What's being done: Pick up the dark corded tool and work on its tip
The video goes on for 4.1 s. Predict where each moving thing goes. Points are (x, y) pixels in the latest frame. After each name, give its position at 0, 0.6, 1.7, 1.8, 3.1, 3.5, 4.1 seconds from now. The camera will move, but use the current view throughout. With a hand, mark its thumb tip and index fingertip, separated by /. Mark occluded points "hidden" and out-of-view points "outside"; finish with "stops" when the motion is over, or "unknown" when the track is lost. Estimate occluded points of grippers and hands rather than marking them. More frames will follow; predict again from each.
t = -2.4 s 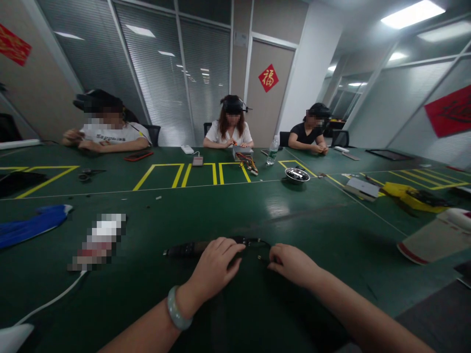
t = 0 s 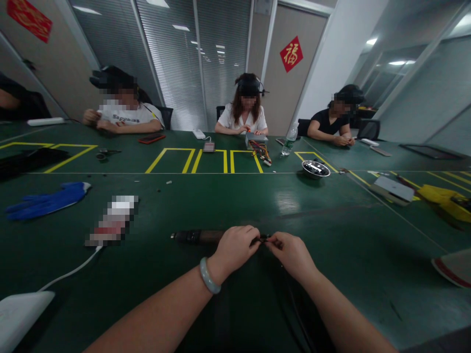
dark corded electric screwdriver: (214, 236) (214, 237) (214, 237) (214, 238) (340, 233) (333, 235) (333, 235)
left hand: (259, 244)/(258, 241) (258, 244)/(259, 240) (257, 243)/(257, 242) (258, 244)/(258, 242) (236, 279)/(245, 248) (235, 277)/(246, 250) unknown
right hand: (271, 244)/(269, 245) (271, 243)/(269, 246) (268, 241)/(264, 242) (268, 241)/(263, 240) (381, 275)/(390, 288) (248, 260)/(249, 226) (194, 300)/(188, 265)

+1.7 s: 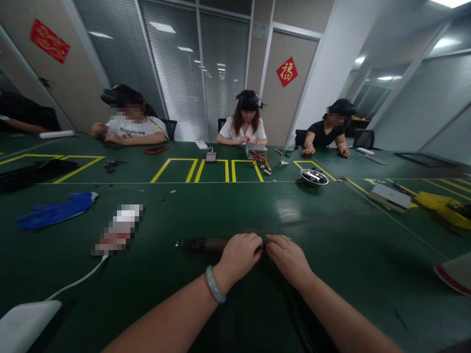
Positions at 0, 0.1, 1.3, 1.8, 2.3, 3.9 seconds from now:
dark corded electric screwdriver: (219, 244) (219, 245) (340, 240) (332, 240) (332, 240) hidden
left hand: (260, 250)/(260, 249) (261, 251)/(261, 249) (241, 286)/(249, 255) (240, 284)/(249, 257) unknown
right hand: (271, 249)/(267, 250) (271, 248)/(265, 247) (384, 283)/(394, 296) (252, 266)/(252, 233) (201, 307)/(194, 272) unknown

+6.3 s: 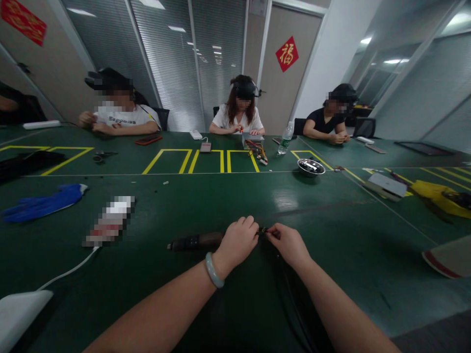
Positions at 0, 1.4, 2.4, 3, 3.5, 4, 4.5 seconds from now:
dark corded electric screwdriver: (213, 240) (211, 240) (235, 231) (309, 226) stops
left hand: (257, 236)/(256, 233) (256, 235)/(256, 233) (238, 291)/(251, 261) (239, 282)/(247, 249) (233, 266)/(244, 244) unknown
right hand: (270, 235)/(268, 234) (265, 234)/(262, 236) (279, 225)/(276, 225) (352, 264)/(353, 268) (245, 259)/(246, 224) (195, 297)/(190, 257) (196, 292)/(187, 258)

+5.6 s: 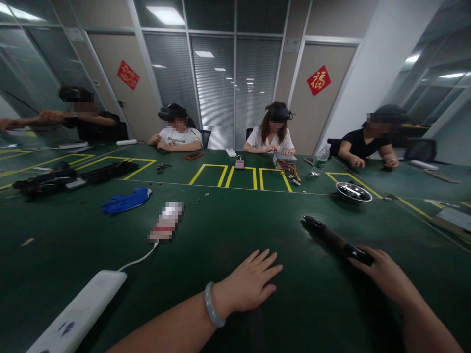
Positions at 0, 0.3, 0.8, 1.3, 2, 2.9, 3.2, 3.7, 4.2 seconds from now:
dark corded electric screwdriver: (336, 240) (291, 239) (242, 251) (245, 250) (250, 251) (246, 250) stops
right hand: (357, 257)/(358, 249) (310, 254)/(307, 242) (263, 262)/(258, 248) (290, 254)/(286, 236) (301, 279)/(303, 284) (302, 261)/(297, 258) (301, 260)/(298, 259) (299, 260)/(297, 261) (297, 257)/(294, 258)

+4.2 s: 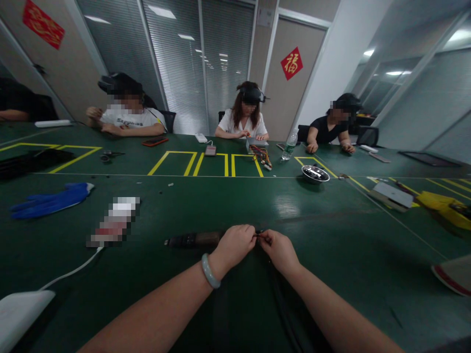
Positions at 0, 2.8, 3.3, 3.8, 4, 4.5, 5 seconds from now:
dark corded electric screwdriver: (210, 239) (312, 227) (312, 227) (312, 227) (312, 227) (312, 225) (305, 212)
left hand: (255, 238)/(253, 239) (239, 283)/(251, 259) unknown

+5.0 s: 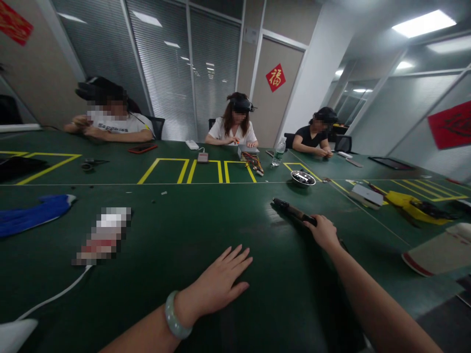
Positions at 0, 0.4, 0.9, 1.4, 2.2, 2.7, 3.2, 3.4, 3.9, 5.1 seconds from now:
dark corded electric screwdriver: (298, 214) (227, 226) (207, 244) (210, 243) (215, 241) (214, 241) (212, 242) (211, 242) (211, 242) hidden
left hand: (247, 287)/(255, 259) (246, 290)/(259, 276) (244, 291)/(255, 285) (243, 275)/(252, 269) (254, 242)/(253, 239) (253, 241)/(253, 238) (253, 241)/(252, 239) (252, 241)/(251, 240) (254, 243)/(255, 237) (249, 281)/(252, 277)
right hand: (307, 221)/(310, 217) (244, 232)/(242, 222) (237, 247)/(234, 226) (278, 268)/(277, 261) (261, 242)/(261, 245) (266, 240)/(261, 238) (262, 241)/(258, 239) stops

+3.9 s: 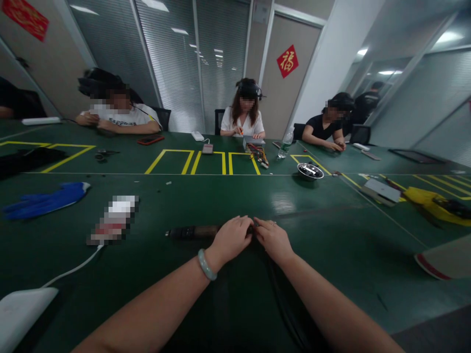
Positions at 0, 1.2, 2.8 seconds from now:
dark corded electric screwdriver: (209, 231) hidden (327, 224)
left hand: (251, 235)/(253, 229) (243, 271)/(247, 267) (244, 285)/(255, 251)

